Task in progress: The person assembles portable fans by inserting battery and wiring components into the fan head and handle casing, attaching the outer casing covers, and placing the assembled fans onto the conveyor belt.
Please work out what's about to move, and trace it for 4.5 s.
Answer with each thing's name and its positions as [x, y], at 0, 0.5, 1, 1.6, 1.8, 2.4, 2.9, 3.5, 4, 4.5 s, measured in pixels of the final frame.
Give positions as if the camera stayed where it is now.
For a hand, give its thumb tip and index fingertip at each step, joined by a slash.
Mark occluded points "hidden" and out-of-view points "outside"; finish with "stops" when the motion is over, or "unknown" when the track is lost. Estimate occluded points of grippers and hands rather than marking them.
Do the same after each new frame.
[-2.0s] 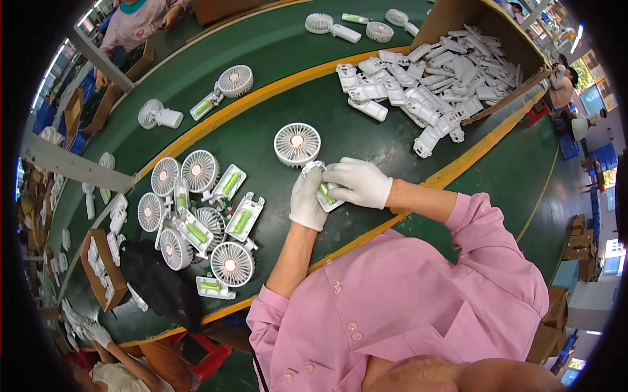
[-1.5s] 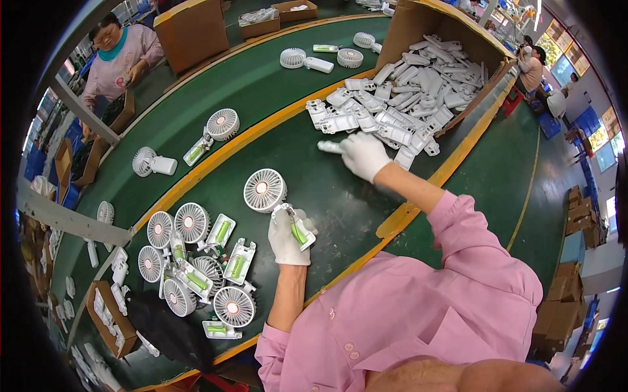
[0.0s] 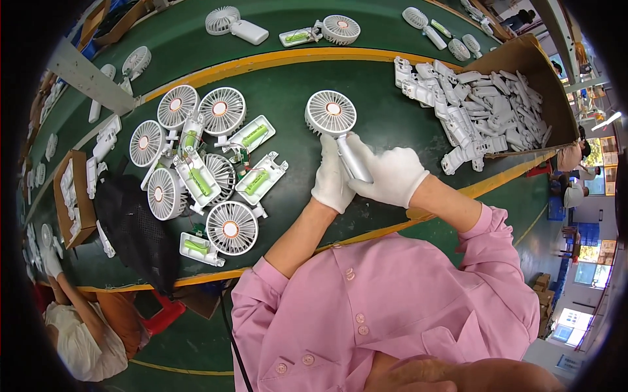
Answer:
white handheld fan with green battery: [337, 127] [340, 130] [337, 133] [343, 127] [342, 128] [401, 15] [411, 19] [466, 47] stops
white plastic handle cover: [354, 160] [361, 167] [373, 157] [370, 156] [365, 155] [423, 30] [440, 37] [477, 53] stops
white handheld fan with green battery: [328, 32] [328, 32] [328, 32] [328, 32] [328, 32] [328, 32] [328, 32] [407, 61] [391, 95] [369, 130]
left hand: [319, 135]/[355, 137] [355, 146]/[357, 140] [348, 149]/[351, 136] [351, 153]/[347, 133] [346, 153]/[343, 134] [358, 154]/[351, 134] [359, 155]/[354, 138] [355, 143]/[318, 102] [352, 138]/[363, 133] [368, 158]/[366, 150]
right hand: [356, 180]/[352, 134] [359, 191]/[356, 144] [340, 174]/[345, 168] [341, 168]/[345, 175] [340, 171]/[344, 177] [407, 43]/[414, 29] [403, 31]/[412, 27] [399, 63]/[423, 33] [406, 73]/[389, 57] [372, 103]/[363, 80]

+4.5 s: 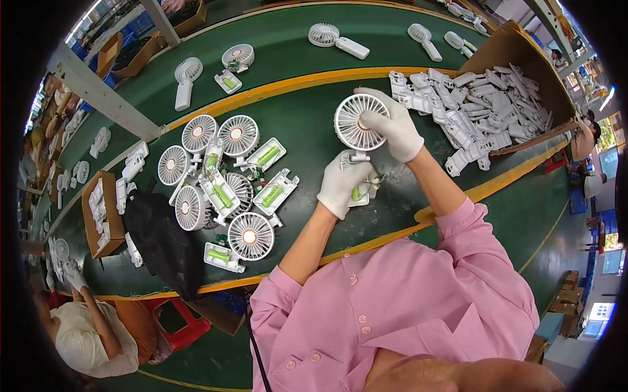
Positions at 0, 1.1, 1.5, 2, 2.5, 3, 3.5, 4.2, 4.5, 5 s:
white handheld fan with green battery: [360, 140] [344, 145] [351, 149] [352, 151] [355, 151] [354, 150] [357, 153] [351, 148] [345, 149] [339, 149]
left hand: [370, 168]/[369, 161] [346, 150]/[360, 161] [346, 150]/[365, 166] [348, 151]/[367, 167] [347, 151]/[368, 168] [347, 151]/[365, 168] [380, 188]/[377, 174] [367, 167]/[373, 162] [356, 157]/[367, 158] [346, 157]/[356, 157]
right hand: [364, 117]/[356, 97] [369, 162]/[365, 151] [365, 170]/[356, 159] [371, 165]/[362, 155] [371, 167]/[361, 159] [371, 167]/[361, 157] [376, 176]/[368, 170] [367, 170]/[350, 148] [364, 165]/[355, 144] [365, 204]/[367, 179]

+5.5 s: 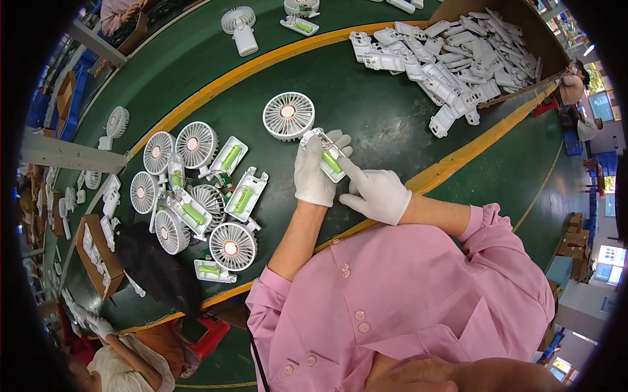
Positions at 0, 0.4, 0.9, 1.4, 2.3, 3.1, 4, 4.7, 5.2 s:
white plastic handle cover: hidden hidden hidden [333, 98] [325, 146] [339, 155] [330, 146] [324, 144] [330, 160]
left hand: [312, 138]/[318, 131] [311, 139]/[318, 131] [315, 138]/[324, 136] [307, 136]/[319, 132] [287, 133]/[319, 117] [331, 135]/[332, 127] [325, 138]/[324, 127] [324, 139]/[322, 128] [314, 129]/[321, 121]
right hand: [349, 198]/[342, 161] [340, 176]/[323, 157] [360, 39]/[370, 34] [341, 94]/[332, 79] [334, 164]/[322, 119] [348, 183]/[333, 134] [320, 160]/[332, 147] [325, 163]/[328, 165] [322, 153]/[325, 149]

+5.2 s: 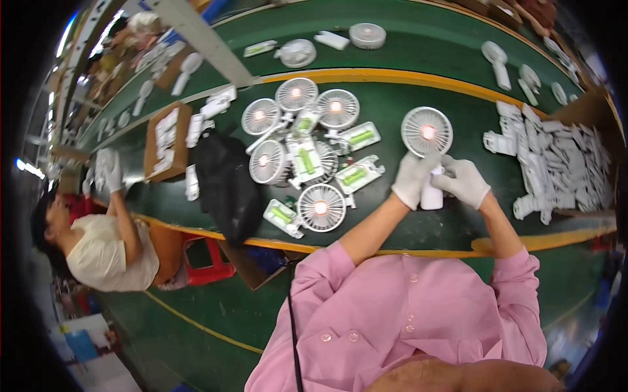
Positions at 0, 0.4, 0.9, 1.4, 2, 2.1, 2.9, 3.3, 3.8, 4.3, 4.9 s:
white handheld fan with green battery: [429, 149] [420, 145] [418, 150] [418, 145] [420, 159] [421, 159] [422, 161] [424, 160] [424, 160] [421, 158] [426, 155]
white plastic handle cover: [432, 186] [432, 182] [428, 182] [434, 162] [449, 168] [448, 169] hidden hidden hidden [440, 180] [447, 180]
left hand: [433, 155]/[439, 151] [430, 146]/[439, 149] [421, 138]/[428, 150] [419, 133]/[427, 138] [427, 171]/[434, 170] [428, 171]/[435, 170] [424, 173]/[434, 171] [411, 159]/[437, 167] [429, 174]/[438, 172] [424, 167]/[430, 172] [431, 167]/[437, 169]
right hand: [431, 176]/[431, 175] [425, 179]/[435, 166] [423, 185]/[435, 176] [433, 174]/[446, 163] [448, 163]/[445, 163] [447, 164]/[443, 164] [435, 183]/[438, 182] [434, 182]/[438, 180] [443, 177]/[443, 174] [447, 180]/[451, 161] [447, 197]/[435, 193]

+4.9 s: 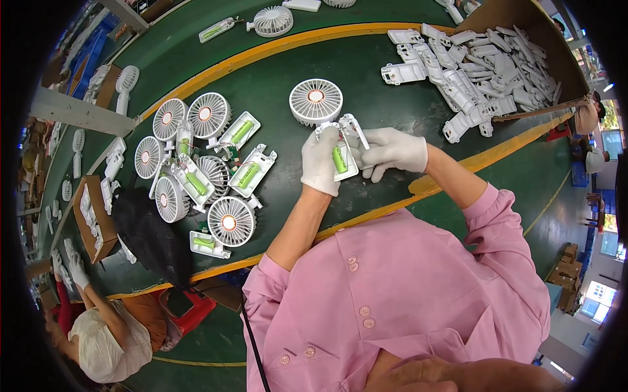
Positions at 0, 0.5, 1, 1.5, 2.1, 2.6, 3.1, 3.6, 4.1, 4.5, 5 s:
white handheld fan with green battery: [323, 119] [303, 114] [313, 115] [309, 118] [313, 116] [314, 101] outside outside stops
white plastic handle cover: [355, 135] [331, 139] [332, 147] [338, 154] [343, 134] [339, 127] [273, 10] [278, 3] stops
white handheld fan with green battery: [261, 24] [261, 24] [261, 24] [261, 24] [261, 24] [261, 24] [261, 24] outside [340, 98] [346, 127] [374, 180]
left hand: [332, 129]/[341, 127] [305, 117]/[340, 110] [314, 119]/[353, 121] [335, 124]/[341, 117] [333, 125]/[332, 113] [336, 127]/[330, 108] [340, 124]/[325, 104] [344, 123]/[335, 107] [334, 130]/[316, 109] [325, 143]/[306, 131] [327, 137]/[317, 128]
right hand: [360, 155]/[348, 154] [349, 158]/[343, 112] [351, 163]/[341, 119] [350, 169]/[345, 124] [334, 150]/[341, 150] [334, 149]/[337, 150] [285, 26]/[286, 10] [317, 17]/[319, 3] [348, 112]/[342, 97] [341, 103]/[350, 63] [358, 118]/[376, 85]

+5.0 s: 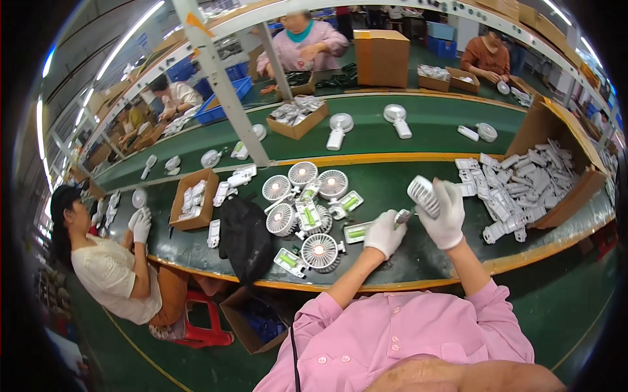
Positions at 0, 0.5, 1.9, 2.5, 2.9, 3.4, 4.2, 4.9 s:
white handheld fan with green battery: [419, 201] [388, 225] [403, 230] [423, 212] [421, 205] [418, 214] [407, 208] [406, 207]
left hand: [401, 226]/[396, 219] [410, 225]/[406, 217] [402, 215]/[408, 204] [420, 222]/[423, 225] [421, 221]/[423, 220] [417, 224]/[421, 230] [407, 209]/[416, 220] [403, 212]/[413, 216]
right hand: [422, 208]/[434, 183] [392, 244]/[388, 221] [410, 230]/[410, 195] [430, 195]/[428, 189] [430, 187]/[427, 182] [424, 200]/[424, 186] [431, 194]/[433, 184] [417, 218]/[410, 210]

